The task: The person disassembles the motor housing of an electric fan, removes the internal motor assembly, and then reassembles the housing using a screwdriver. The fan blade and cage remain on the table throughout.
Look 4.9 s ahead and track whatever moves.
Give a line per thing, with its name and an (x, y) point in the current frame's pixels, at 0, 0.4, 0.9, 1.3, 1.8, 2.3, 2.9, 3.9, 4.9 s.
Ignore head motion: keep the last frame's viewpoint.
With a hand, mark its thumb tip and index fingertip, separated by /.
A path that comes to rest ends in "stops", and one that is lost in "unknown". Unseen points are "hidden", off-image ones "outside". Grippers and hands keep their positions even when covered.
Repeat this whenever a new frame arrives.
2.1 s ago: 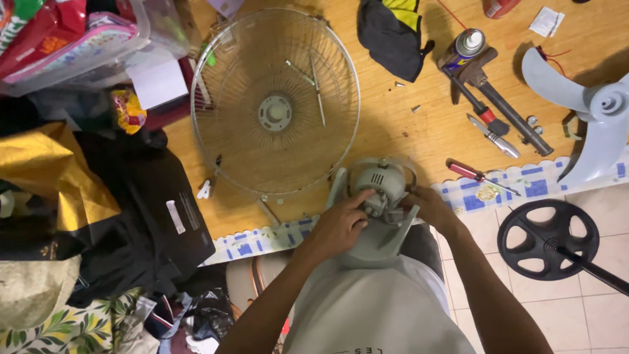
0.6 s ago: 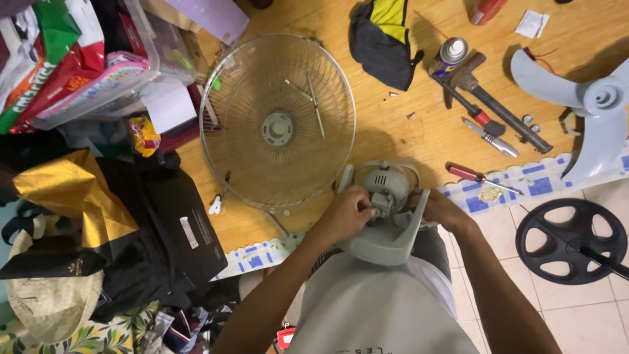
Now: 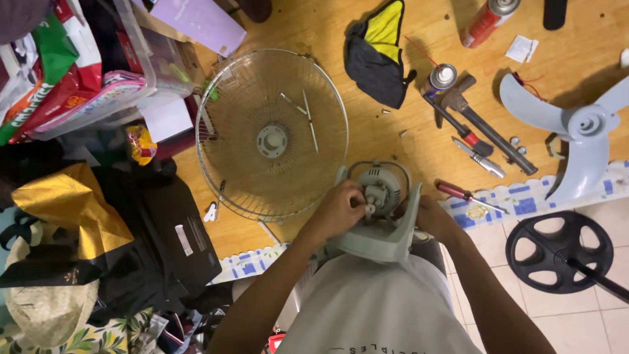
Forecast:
gray plastic fan housing with bracket arms: (375, 238) (377, 245) (378, 248) (384, 246) (379, 253) (380, 250) (380, 251) (381, 256) (382, 260)
left hand: (365, 210)/(360, 207) (369, 217)/(365, 212) (371, 218)/(367, 214) (373, 212)/(369, 210) (372, 225)/(368, 225) (372, 222)/(369, 222) (374, 222)/(372, 222) (381, 222)/(383, 218) (380, 226)/(383, 209)
right hand: (405, 211)/(398, 215) (411, 212)/(403, 216) (408, 228)/(402, 222) (411, 214)/(407, 216) (408, 225)/(405, 222) (455, 204)/(447, 193) (402, 223)/(389, 217) (387, 228)/(369, 211) (382, 232)/(371, 207)

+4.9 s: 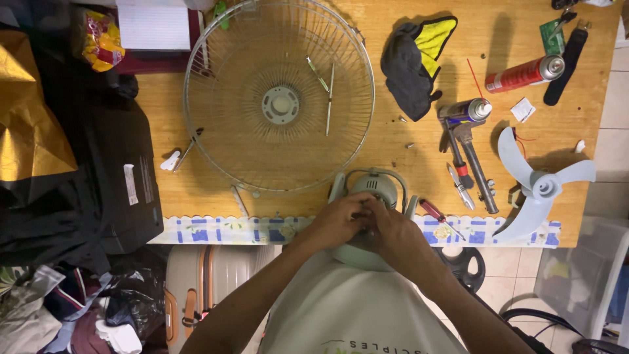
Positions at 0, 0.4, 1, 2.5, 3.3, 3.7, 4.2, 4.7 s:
gray fan motor assembly: (375, 191) (375, 190) (372, 189) (379, 190) (386, 191) (385, 191) stops
gray plastic fan housing with bracket arms: (364, 255) (364, 254) (366, 251) (373, 245) stops
right hand: (372, 228)/(369, 202) (375, 226)/(369, 198) (373, 224)/(365, 211) (400, 220)/(404, 208) (399, 216)/(396, 212) stops

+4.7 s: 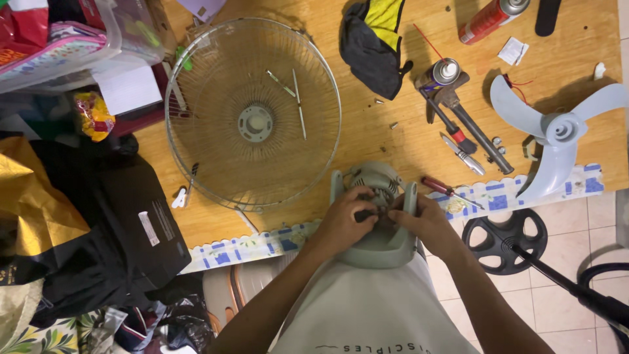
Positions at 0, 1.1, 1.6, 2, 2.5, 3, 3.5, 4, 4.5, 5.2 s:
gray plastic fan housing with bracket arms: (376, 248) (378, 247) (377, 246) (377, 246) (377, 247) (378, 248) (380, 241) (407, 231) (424, 239) (414, 251)
left hand: (375, 220)/(373, 210) (374, 218)/(369, 211) (372, 219)/(369, 212) (371, 225)/(376, 209) (371, 225)/(373, 213) (373, 225)/(376, 201) (377, 220)/(386, 208) (396, 216)/(401, 203) (423, 219)/(426, 210) (416, 224)/(419, 220)
right hand: (393, 215)/(392, 209) (393, 213)/(393, 212) (391, 210)/(391, 211) (391, 211)/(388, 213) (389, 213)/(387, 212) (392, 214)/(389, 210) (396, 201)/(394, 195) (403, 174)/(406, 170) (437, 189)/(439, 169) (454, 211)/(456, 198)

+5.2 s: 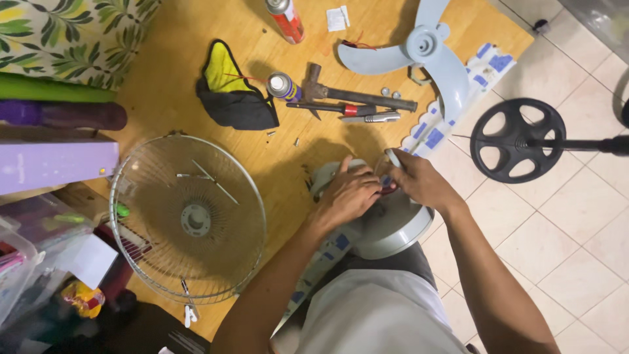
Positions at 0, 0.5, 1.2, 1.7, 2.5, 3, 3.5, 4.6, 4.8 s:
gray fan motor assembly: (333, 182) (318, 182) stops
gray plastic fan housing with bracket arms: (389, 222) (398, 233) (385, 238) (432, 239) (457, 188) (423, 196) (422, 193) (466, 260) (464, 259)
red-handled screwdriver: (387, 190) (387, 190) (387, 190) (387, 190) (387, 190) (468, 119) (461, 138) (504, 255) (507, 256)
left hand: (378, 198)/(378, 192) (393, 206)/(395, 197) (378, 211)/(375, 206) (408, 225)/(403, 225) (446, 194)/(448, 191) (416, 195)/(413, 191) (419, 190)/(416, 186) (458, 253)/(457, 249) (462, 252)/(468, 246)
right hand: (390, 167)/(389, 153) (394, 180)/(389, 167) (402, 193)/(402, 179) (469, 231)/(474, 215) (457, 182)/(454, 184) (439, 155)/(438, 148) (431, 165)/(434, 166) (451, 258)/(446, 251) (449, 255)/(445, 245)

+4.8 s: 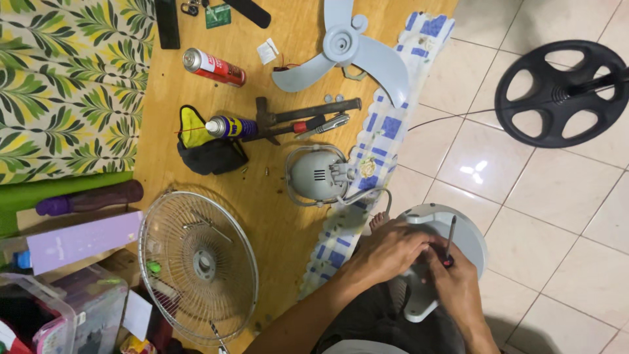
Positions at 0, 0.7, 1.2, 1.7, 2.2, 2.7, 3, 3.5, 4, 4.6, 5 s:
gray fan motor assembly: (317, 174) (314, 170) (330, 213) (329, 215) (331, 216) (338, 223) (336, 223) (336, 223) (342, 219) (335, 223) (335, 220)
gray plastic fan housing with bracket arms: (440, 253) (433, 231) (412, 216) (412, 215) (406, 219) (406, 221) (406, 224) (419, 227) (424, 224) (408, 228) (404, 228)
red-handled screwdriver: (449, 245) (444, 214) (405, 194) (401, 195) (400, 198) (398, 200) (397, 206) (421, 207) (426, 205) (410, 203) (403, 204)
left hand: (425, 246)/(433, 238) (287, 177)/(287, 179) (306, 225)/(305, 228) (310, 215)/(302, 197) (354, 214)/(348, 189) (364, 224)/(357, 198) (360, 223)/(353, 196) (355, 220)/(351, 196) (359, 215)/(350, 194) (384, 219)/(383, 213) (382, 215)/(389, 206)
right hand: (427, 251)/(428, 240) (427, 224)/(427, 217) (396, 208)/(400, 202) (393, 209)/(400, 202) (391, 211)/(397, 203) (390, 213)/(398, 205) (388, 218)/(398, 209) (407, 216)/(413, 212) (412, 217)/(417, 212) (393, 215)/(401, 211) (389, 218)/(397, 212)

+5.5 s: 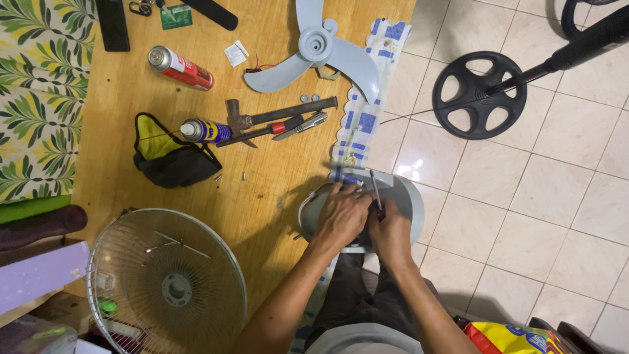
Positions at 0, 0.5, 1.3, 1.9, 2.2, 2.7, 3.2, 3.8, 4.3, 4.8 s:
gray fan motor assembly: (321, 213) (321, 214) (353, 212) stops
gray plastic fan housing with bracket arms: (385, 210) (387, 217) (412, 236) (423, 233) (419, 236) (407, 237) (414, 239) stops
red-handled screwdriver: (377, 198) (376, 196) (401, 209) (408, 204) (403, 208) (414, 210) (421, 223) (424, 234) (417, 234) (419, 230)
left hand: (365, 205)/(372, 195) (372, 204)/(370, 202) (382, 206)/(381, 200) (410, 219)/(408, 218) (411, 242)/(414, 241) (415, 237)/(415, 238) (414, 243)/(417, 245) (414, 245)/(419, 241) (411, 248)/(413, 239) (412, 249)/(413, 242)
right hand: (373, 208)/(377, 201) (381, 211)/(382, 203) (403, 226)/(403, 221) (419, 225)/(411, 222) (417, 227)/(406, 223) (415, 228)/(413, 227) (428, 244)/(422, 239) (428, 250)/(431, 240) (421, 249)/(426, 246) (423, 250)/(422, 247)

